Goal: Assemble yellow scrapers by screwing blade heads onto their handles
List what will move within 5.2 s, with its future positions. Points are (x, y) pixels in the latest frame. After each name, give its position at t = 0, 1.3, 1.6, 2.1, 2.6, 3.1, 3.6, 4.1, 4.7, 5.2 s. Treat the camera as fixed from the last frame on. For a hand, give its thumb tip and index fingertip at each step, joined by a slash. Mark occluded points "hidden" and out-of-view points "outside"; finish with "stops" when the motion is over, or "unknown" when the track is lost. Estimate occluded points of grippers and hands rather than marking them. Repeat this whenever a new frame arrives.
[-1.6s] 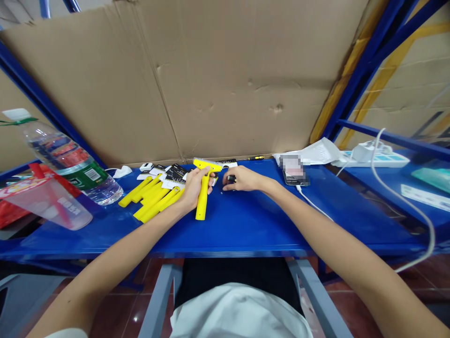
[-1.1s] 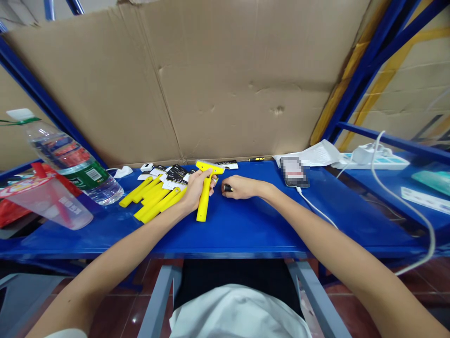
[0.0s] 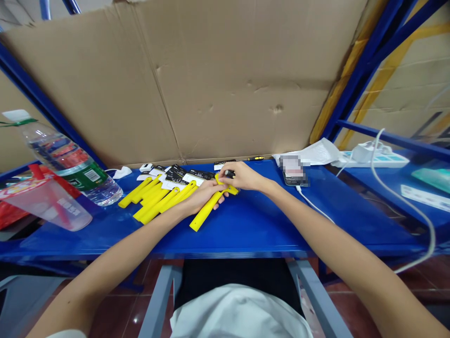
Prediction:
yellow scraper with metal blade: (213, 200) (220, 188) (219, 188) (223, 183) (223, 180) (218, 177) (198, 177) (196, 181) (205, 215) (211, 224)
black and yellow screwdriver: (231, 175) (250, 180) (251, 180) (251, 179) (251, 177) (242, 164) (237, 181) (234, 173) (247, 165) (245, 187)
left hand: (231, 185)/(227, 190) (226, 192)/(235, 184) (226, 193)/(233, 185) (224, 193)/(231, 190) (222, 187)/(231, 182) (222, 182)/(228, 177) (208, 164)/(206, 150) (199, 159)/(196, 150) (205, 191)/(200, 188) (211, 199)/(212, 192)
right hand: (221, 179)/(220, 180) (221, 178)/(228, 176) (223, 177)/(228, 176) (224, 176)/(230, 176) (228, 172)/(231, 174) (230, 165)/(232, 171) (232, 190)/(231, 191) (228, 180)/(229, 179) (225, 165)/(225, 167) (224, 191)/(225, 194)

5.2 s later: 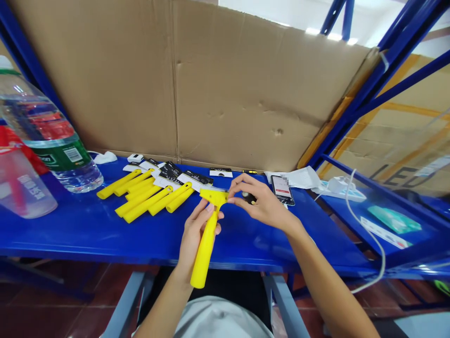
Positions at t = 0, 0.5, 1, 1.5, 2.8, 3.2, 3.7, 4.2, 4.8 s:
black and yellow screwdriver: (250, 198) (251, 194) (252, 199) (252, 201) (253, 202) (253, 202) (237, 191) (231, 193) (246, 181)
left hand: (213, 204)/(211, 197) (216, 205)/(212, 198) (214, 206)/(210, 199) (216, 207)/(211, 198) (217, 206)/(212, 197) (215, 205)/(210, 197) (201, 206)/(196, 202) (204, 205)/(198, 203) (204, 205)/(199, 204)
right hand: (229, 199)/(229, 201) (225, 203)/(230, 196) (224, 205)/(225, 192) (223, 205)/(225, 196) (227, 207)/(225, 197) (224, 204)/(223, 197) (230, 193)/(225, 190) (226, 194)/(221, 193) (234, 178)/(235, 180)

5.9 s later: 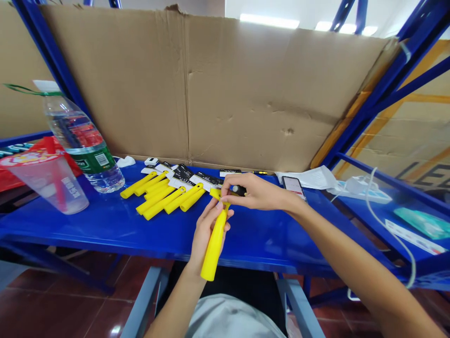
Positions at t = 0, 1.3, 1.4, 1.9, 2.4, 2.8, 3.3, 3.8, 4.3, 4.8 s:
black and yellow screwdriver: (238, 191) (234, 185) (234, 185) (231, 179) (287, 165) (314, 202) (295, 199) (293, 201) (291, 198) (290, 197)
left hand: (224, 203)/(221, 196) (223, 203)/(222, 197) (222, 204)/(221, 197) (220, 203)/(218, 196) (215, 202)/(212, 198) (223, 203)/(217, 199) stops
right hand: (223, 198)/(225, 199) (221, 196)/(222, 198) (220, 195)/(222, 197) (216, 194)/(222, 190) (282, 164)/(300, 149) (303, 208)/(355, 202) (284, 204)/(319, 197) (282, 207)/(318, 199) (284, 206)/(297, 188) (283, 206)/(295, 185)

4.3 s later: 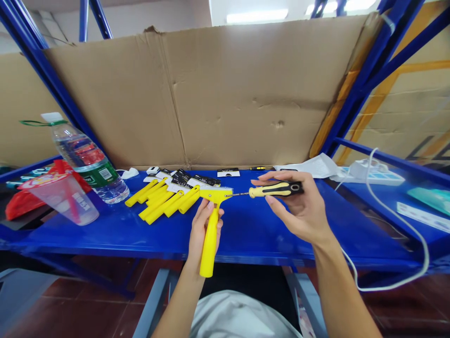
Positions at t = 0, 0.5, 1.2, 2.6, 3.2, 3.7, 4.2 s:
right hand: (266, 199)/(274, 180) (265, 198)/(273, 176) (261, 198)/(268, 189) (264, 205)/(268, 187) (269, 204)/(275, 187) (259, 202)/(263, 188) (260, 196)/(277, 182)

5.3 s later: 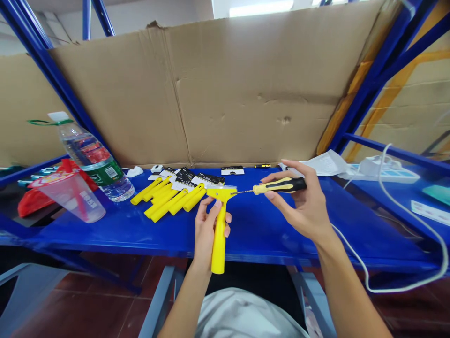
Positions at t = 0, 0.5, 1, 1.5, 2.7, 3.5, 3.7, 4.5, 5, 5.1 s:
black and yellow screwdriver: (274, 187) (272, 187) (273, 190) (273, 189) (272, 189) (272, 193) (274, 191) (274, 193) stops
right hand: (266, 194)/(281, 163) (265, 195)/(281, 162) (267, 191)/(279, 173) (266, 191)/(280, 173) (264, 189)/(277, 182) (263, 197)/(275, 186) (264, 196)/(276, 185) (266, 197)/(286, 188) stops

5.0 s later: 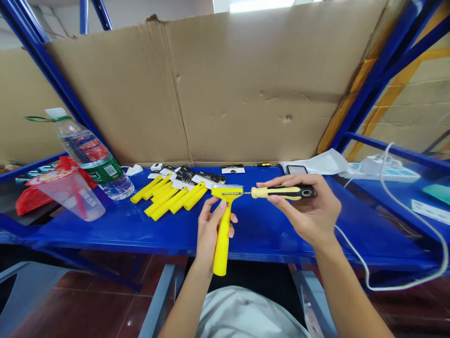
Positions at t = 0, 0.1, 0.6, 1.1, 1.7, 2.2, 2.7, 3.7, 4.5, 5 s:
right hand: (267, 197)/(285, 188) (266, 197)/(286, 189) (268, 202)/(289, 193) (266, 198)/(287, 184) (267, 205)/(285, 190) (269, 197)/(290, 188) (268, 197)/(285, 185) (267, 203)/(296, 187) (264, 204)/(289, 194) (264, 204)/(285, 182)

